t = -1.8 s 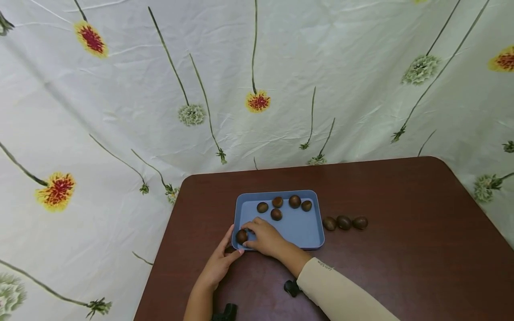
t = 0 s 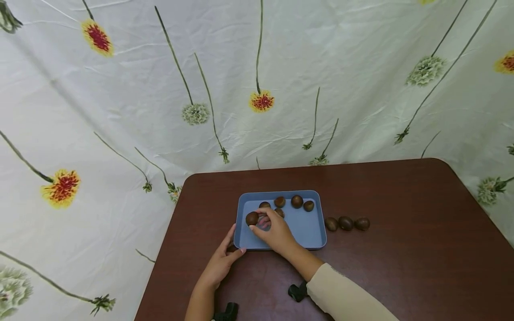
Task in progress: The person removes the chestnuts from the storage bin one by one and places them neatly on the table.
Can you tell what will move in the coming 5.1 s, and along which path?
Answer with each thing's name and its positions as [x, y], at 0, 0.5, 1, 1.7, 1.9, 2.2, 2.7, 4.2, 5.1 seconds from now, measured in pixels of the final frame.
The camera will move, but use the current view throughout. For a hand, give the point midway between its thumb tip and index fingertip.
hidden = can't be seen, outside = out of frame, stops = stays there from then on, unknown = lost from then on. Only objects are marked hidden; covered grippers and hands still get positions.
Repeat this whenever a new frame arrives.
brown chestnut: [252, 218] [264, 220] [287, 222] [319, 224] [334, 222] [351, 221] [372, 220] [377, 221] [377, 220]
right hand: [243, 218] [254, 220] [276, 223] [310, 224] [323, 222] [342, 221] [362, 218] [368, 219] [369, 219]

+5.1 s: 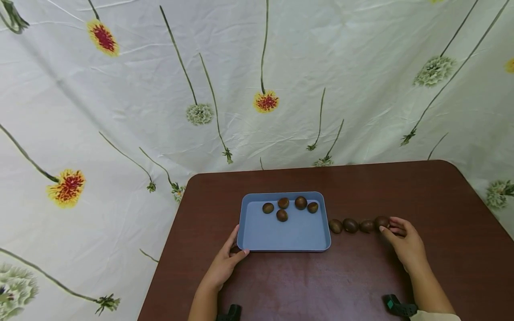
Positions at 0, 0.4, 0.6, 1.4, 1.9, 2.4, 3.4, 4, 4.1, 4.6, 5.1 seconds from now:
right hand: [375, 221] [378, 219] [376, 217] [344, 212] [324, 210] [307, 208] [301, 204] [301, 207] stops

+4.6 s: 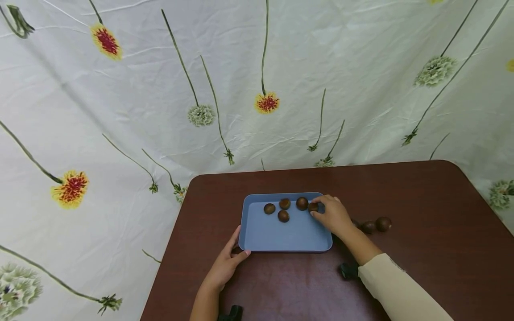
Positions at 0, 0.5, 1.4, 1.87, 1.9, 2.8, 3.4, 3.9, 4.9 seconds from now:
brown chestnut: [313, 208] [315, 211] [334, 224] [343, 237] [343, 238] [340, 246] [340, 246] [339, 246] hidden
right hand: [301, 207] [302, 210] [322, 224] [331, 237] [331, 238] [329, 244] [328, 243] [329, 241] [322, 228]

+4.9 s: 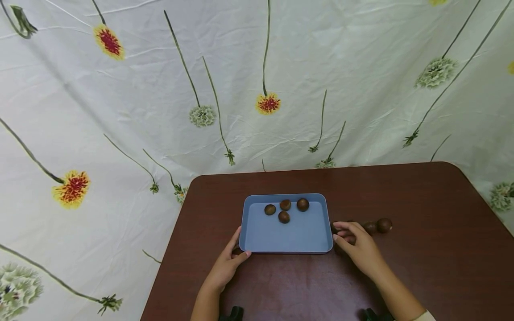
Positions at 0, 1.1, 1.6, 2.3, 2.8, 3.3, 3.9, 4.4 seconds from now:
right hand: [323, 229] [301, 211] [293, 204] [291, 203] [289, 208] [288, 208] [288, 207] [292, 204]

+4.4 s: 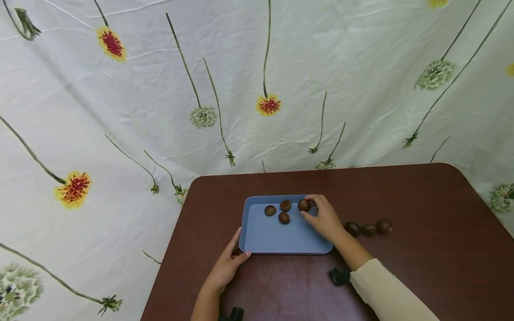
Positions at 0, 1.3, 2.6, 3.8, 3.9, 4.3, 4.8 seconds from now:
brown chestnut: [304, 206] [345, 227] [356, 246] stops
right hand: [293, 204] [334, 226] [346, 244] [345, 245] [345, 244] [349, 240] [345, 235]

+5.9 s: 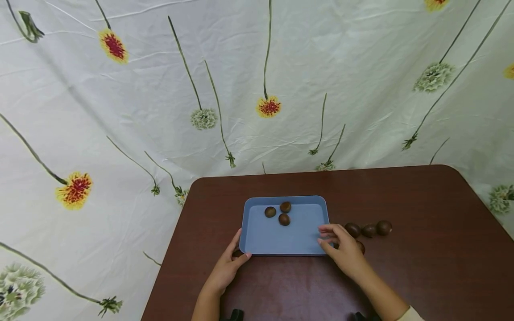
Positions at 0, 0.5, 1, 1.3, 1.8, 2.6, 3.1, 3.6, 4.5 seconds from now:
brown chestnut: [284, 219] [284, 219] [284, 219] [284, 219] [284, 219] [285, 220] [284, 219] [285, 217] [300, 215]
right hand: [307, 234] [291, 231] [281, 225] [279, 223] [277, 219] [275, 221] [275, 220] [275, 217] [290, 215]

